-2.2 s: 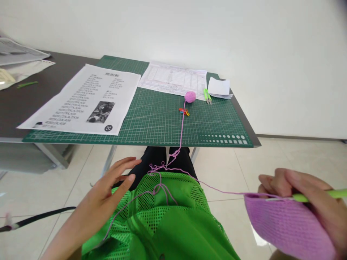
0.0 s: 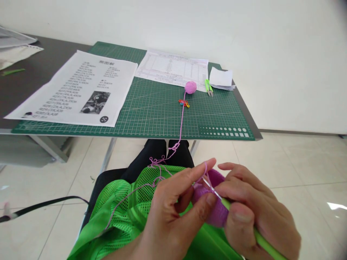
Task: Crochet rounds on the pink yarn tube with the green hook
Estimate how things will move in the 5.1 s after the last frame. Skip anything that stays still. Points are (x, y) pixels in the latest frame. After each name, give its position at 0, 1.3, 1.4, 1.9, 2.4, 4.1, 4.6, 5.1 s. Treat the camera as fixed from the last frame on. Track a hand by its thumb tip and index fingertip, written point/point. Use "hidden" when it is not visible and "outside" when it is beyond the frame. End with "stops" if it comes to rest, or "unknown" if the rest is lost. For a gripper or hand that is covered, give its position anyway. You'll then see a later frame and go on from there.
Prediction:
pink crocheted tube: (214, 200) (207, 205) (209, 208) (215, 222) (216, 233) (199, 199) (206, 225) (216, 226)
green crochet hook: (249, 230) (244, 223) (249, 226) (266, 234) (279, 245) (234, 229) (253, 240) (252, 236)
left hand: (217, 199)/(215, 163) (214, 202)/(206, 163) (215, 204)/(208, 165) (217, 211)/(219, 170) (223, 220)/(224, 174) (209, 196)/(197, 162) (207, 201)/(201, 163) (222, 215)/(218, 171)
right hand: (229, 203)/(217, 208) (219, 228)/(207, 200) (221, 226)/(208, 203) (241, 210)/(220, 217) unknown

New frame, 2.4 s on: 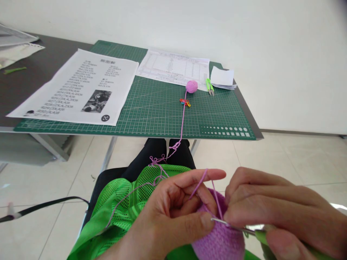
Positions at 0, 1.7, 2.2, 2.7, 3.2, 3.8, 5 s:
pink crocheted tube: (219, 231) (200, 197) (209, 223) (218, 225) (199, 143) (183, 75) (185, 69)
green crochet hook: (282, 243) (236, 228) (255, 238) (254, 235) (252, 147) (211, 66) (217, 57)
left hand: (225, 218)/(226, 173) (211, 195)/(198, 161) (209, 200)/(203, 163) (224, 214)/(220, 170) (207, 126)/(200, 99) unknown

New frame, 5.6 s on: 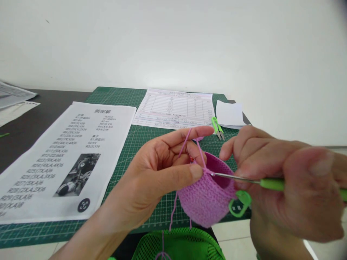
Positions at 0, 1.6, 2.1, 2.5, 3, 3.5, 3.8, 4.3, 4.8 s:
pink crocheted tube: (208, 191) (211, 188) (203, 190) (201, 169) (199, 163) (196, 173) (197, 171) (205, 176) (203, 169)
green crochet hook: (282, 186) hidden (257, 188) (240, 182) (238, 210) hidden (245, 177) (247, 181) (248, 190)
left hand: (211, 169)/(217, 130) (214, 168)/(210, 120) (213, 171)/(212, 125) (207, 163)/(204, 114) (208, 163)/(185, 112) (200, 155)/(192, 115) (201, 153)/(195, 116) (212, 167)/(209, 124) (209, 156)/(195, 115)

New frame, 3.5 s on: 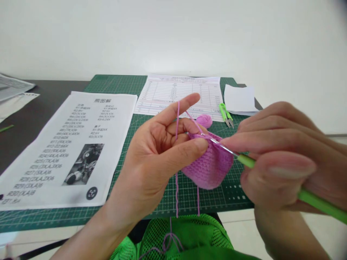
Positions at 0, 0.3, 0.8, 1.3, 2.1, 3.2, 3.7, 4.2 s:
pink crocheted tube: (209, 162) (208, 160) (218, 166) (215, 158) (216, 170) (230, 169) (227, 170) (238, 177)
left hand: (212, 141)/(200, 95) (212, 139)/(203, 97) (226, 155)/(222, 104) (222, 143)/(203, 95) (216, 145)/(216, 103) (236, 162)/(225, 87) (236, 176)/(223, 76) (241, 164)/(217, 83)

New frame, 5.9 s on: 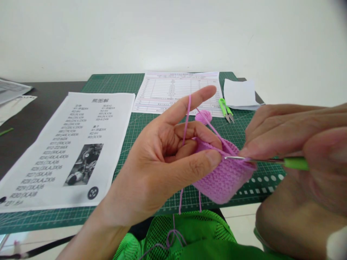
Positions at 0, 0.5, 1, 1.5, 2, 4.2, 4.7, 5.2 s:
pink crocheted tube: (224, 173) (217, 156) (214, 155) (214, 163) (227, 163) (221, 166) (229, 151) (236, 136)
left hand: (228, 155)/(217, 89) (228, 151)/(209, 80) (220, 136)/(198, 89) (210, 133)/(202, 87) (223, 151)/(214, 90) (226, 153)/(213, 92) (202, 117)/(207, 88) (205, 125)/(227, 111)

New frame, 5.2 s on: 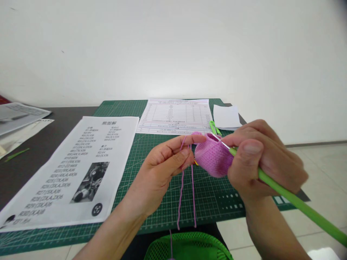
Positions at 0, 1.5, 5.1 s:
pink crocheted tube: (214, 156) (209, 173) hidden
green crochet hook: (274, 186) (252, 151) hidden
left hand: (193, 148)/(207, 138) (197, 157)/(198, 151) unknown
right hand: (213, 155)/(214, 163) (222, 189)/(225, 173) unknown

